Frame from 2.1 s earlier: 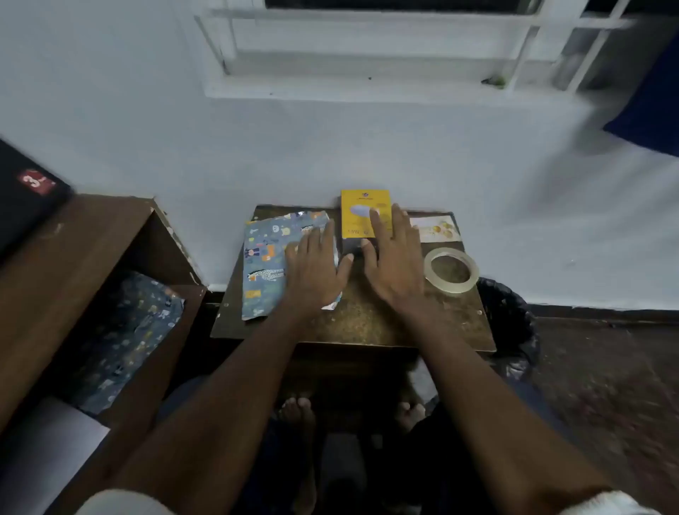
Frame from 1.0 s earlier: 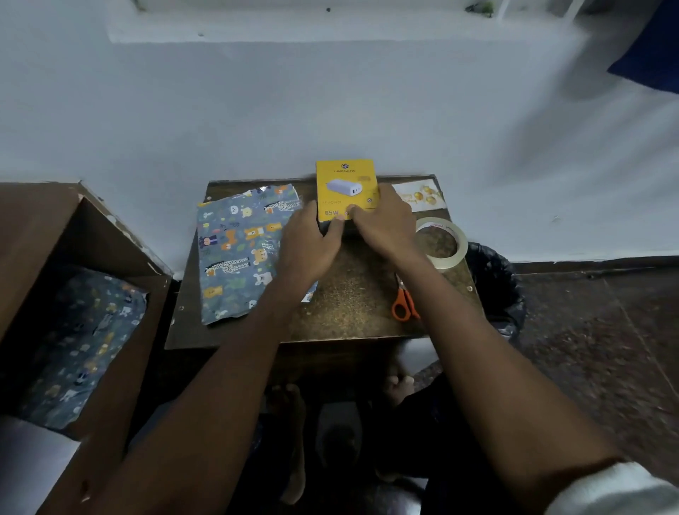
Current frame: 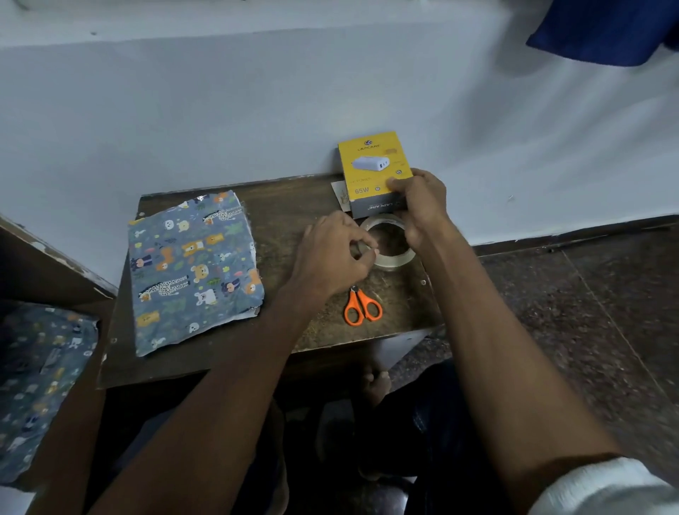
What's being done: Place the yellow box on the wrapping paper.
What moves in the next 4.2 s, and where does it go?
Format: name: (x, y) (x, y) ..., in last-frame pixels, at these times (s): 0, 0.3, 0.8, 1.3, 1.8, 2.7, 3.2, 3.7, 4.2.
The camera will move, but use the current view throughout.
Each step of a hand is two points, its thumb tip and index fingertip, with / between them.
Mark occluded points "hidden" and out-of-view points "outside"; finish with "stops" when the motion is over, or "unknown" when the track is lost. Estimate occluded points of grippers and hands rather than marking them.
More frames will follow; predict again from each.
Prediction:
yellow charger box: (376, 173) (365, 177) (358, 183) stops
blue patterned wrapping paper with white back: (194, 270) (194, 270) (194, 270) (196, 267) (227, 256) (255, 260) (225, 249) (202, 261) (206, 256)
roll of clear tape: (387, 241) (394, 270) stops
left hand: (374, 249)/(375, 244) (380, 260)/(378, 262) (356, 214)/(344, 188) (228, 240)/(199, 214) (251, 248)/(225, 222) (268, 203)/(240, 251) (180, 230)/(182, 234) (199, 258)/(198, 222) (262, 263)/(248, 223)
right hand: (388, 191)/(393, 178) (381, 194)/(384, 182) (376, 196)/(379, 201) (252, 236)/(258, 223) (260, 232)/(252, 210) (293, 233)/(280, 228) (214, 260)/(226, 226) (230, 267)/(241, 255) (263, 253)/(269, 233)

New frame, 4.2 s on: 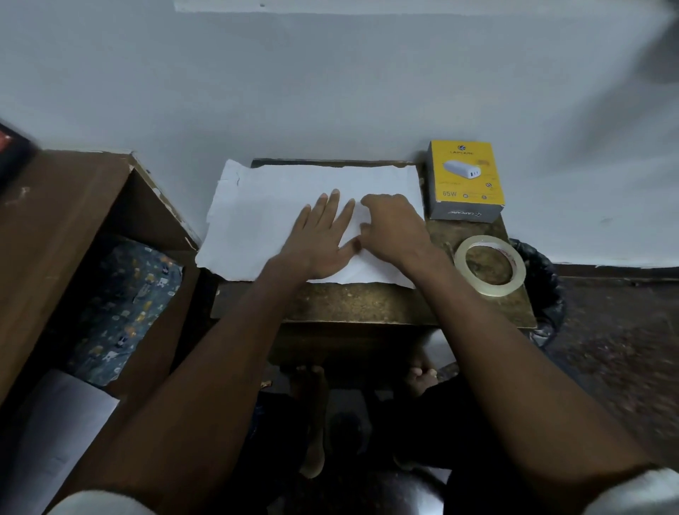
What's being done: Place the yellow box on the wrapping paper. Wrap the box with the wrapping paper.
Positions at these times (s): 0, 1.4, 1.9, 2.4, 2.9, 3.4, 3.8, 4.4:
yellow charger box: (465, 178) (341, 177) (328, 202) (363, 200) (369, 182) (359, 184) (358, 204) (353, 212)
blue patterned wrapping paper with white back: (313, 221) (324, 239) (314, 231) (349, 237) stops
left hand: (355, 237)/(347, 198) (315, 155)/(330, 160) (303, 178)/(321, 190) (332, 180)/(354, 192) (335, 180)/(353, 191) (359, 156)/(376, 168) (334, 185)/(339, 190) (331, 187)/(317, 195)
right hand: (362, 227)/(367, 210) (373, 154)/(387, 147) (402, 205)/(418, 176) (414, 187)/(420, 164) (394, 155)/(369, 174) (380, 142)/(356, 168) (367, 183)/(364, 182) (362, 191)/(367, 189)

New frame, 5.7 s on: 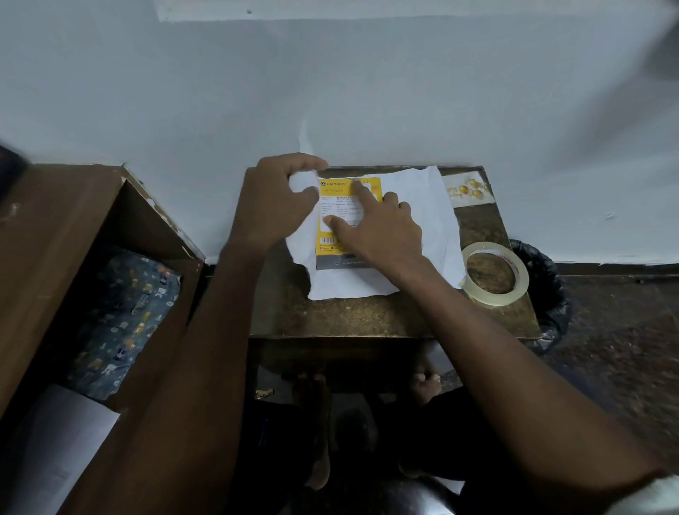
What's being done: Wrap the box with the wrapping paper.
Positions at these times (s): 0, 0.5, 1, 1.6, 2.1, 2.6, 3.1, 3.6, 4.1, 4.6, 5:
yellow charger box: (346, 217) (354, 215) (366, 213) (380, 220) (372, 219) (381, 220) hidden hidden hidden hidden hidden
blue patterned wrapping paper with white back: (363, 239) (382, 235) (374, 232) (387, 233) (385, 230) (379, 230) (351, 232) (336, 230) (306, 237) (309, 242) (310, 246)
left hand: (310, 191)/(326, 164) (319, 187)/(323, 143) (344, 181)/(322, 154) (368, 207)/(375, 182) (326, 184)/(290, 156) (359, 201)/(357, 174) (363, 155)/(356, 203) (338, 211)/(326, 206) (331, 230)/(358, 225) (326, 209)/(347, 222) (338, 197)/(347, 213)
right hand: (332, 213)/(358, 180) (334, 216)/(361, 176) (346, 238)/(352, 183) (410, 214)/(432, 179) (407, 192)/(424, 164) (434, 193)/(448, 194) (364, 180)/(361, 200) (356, 218)/(393, 169) (376, 226)/(373, 231) (380, 228)/(372, 221) (396, 223)/(399, 219)

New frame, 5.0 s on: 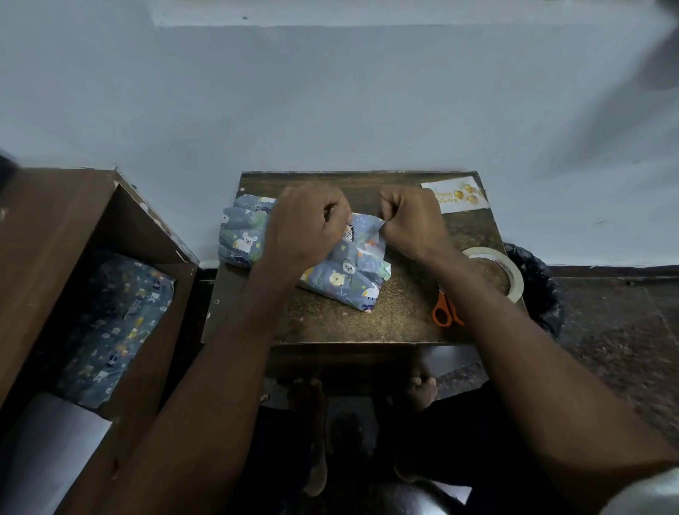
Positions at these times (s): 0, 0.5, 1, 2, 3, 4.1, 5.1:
blue patterned wrapping paper with white back: (308, 252) (307, 254) (307, 251) (340, 238) (345, 236) stops
left hand: (335, 203)/(344, 219) (342, 201)/(326, 227) (333, 183)/(313, 226) (345, 226)/(329, 225) (344, 214)/(337, 213) (277, 187)/(261, 199) (286, 194)/(283, 214)
right hand: (392, 228)/(396, 225) (379, 254)/(380, 235) (361, 213)/(363, 243) (361, 216)/(376, 211) (346, 219)/(357, 216) (357, 215)/(341, 213) (316, 227)/(305, 216)

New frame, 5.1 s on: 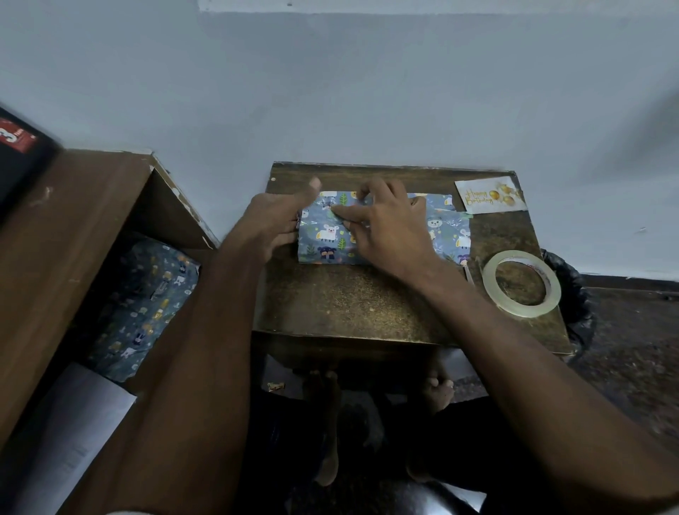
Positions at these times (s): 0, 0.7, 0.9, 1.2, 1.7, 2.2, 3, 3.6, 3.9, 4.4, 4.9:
blue patterned wrapping paper with white back: (380, 228) (375, 229) (377, 230) (373, 229) (374, 216) (369, 214) (384, 213) (379, 215) (377, 216) (383, 210) (379, 208)
left hand: (319, 187)/(314, 206) (317, 209)/(320, 209) (318, 206)/(321, 209) (333, 199)/(325, 210) (311, 163)/(321, 170) (367, 198)/(345, 166) (343, 201)/(353, 189) (359, 224)/(355, 217) (369, 216)/(344, 230) (390, 229)/(360, 182) (413, 188)/(358, 179)
right hand: (347, 221)/(337, 209) (396, 225)/(421, 207) (400, 221)/(431, 210) (392, 220)/(419, 214) (417, 194)/(436, 201) (404, 186)/(412, 185) (367, 240)/(370, 211) (389, 240)/(420, 225) (395, 233)/(397, 226) (403, 225)/(428, 211) (375, 230)/(380, 193)

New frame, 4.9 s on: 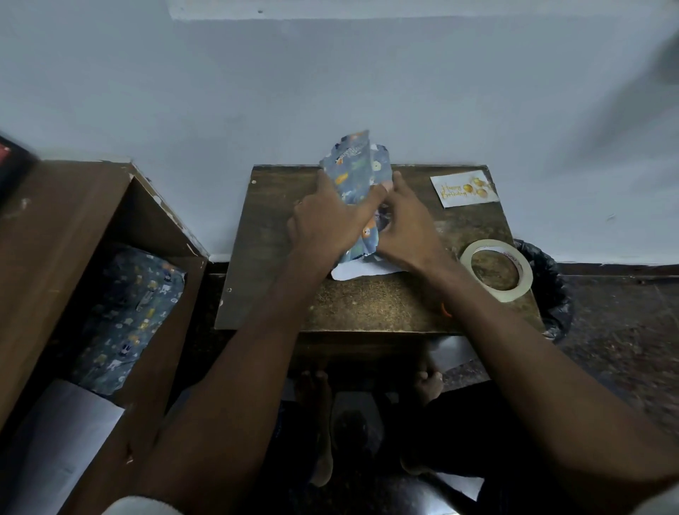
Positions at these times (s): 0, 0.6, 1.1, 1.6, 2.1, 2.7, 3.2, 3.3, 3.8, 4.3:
yellow charger box: hidden (365, 202) (368, 198) (366, 201) (365, 203) (336, 231) (334, 179) (334, 178) (333, 178) (353, 188)
blue patterned wrapping paper with white back: (356, 204) (333, 227) (356, 229) (357, 231) (350, 230) (337, 218) (340, 222) (340, 221) (340, 220) (338, 234)
left hand: (386, 183)/(336, 177) (293, 201)/(278, 131) (379, 248)/(349, 159) (366, 242)/(345, 167) (372, 250)/(360, 186) (351, 177)/(346, 197) (348, 193)/(346, 196) (347, 192)/(344, 196) (347, 193)/(343, 195) (360, 210)/(351, 209)
right hand: (353, 224)/(356, 189) (401, 208)/(391, 193) (425, 216)/(420, 209) (434, 216)/(429, 211) (407, 186)/(426, 215) (383, 252)/(372, 209) (375, 265)/(372, 249) (378, 259)/(373, 234) (326, 248)/(366, 263) (365, 221)/(372, 230)

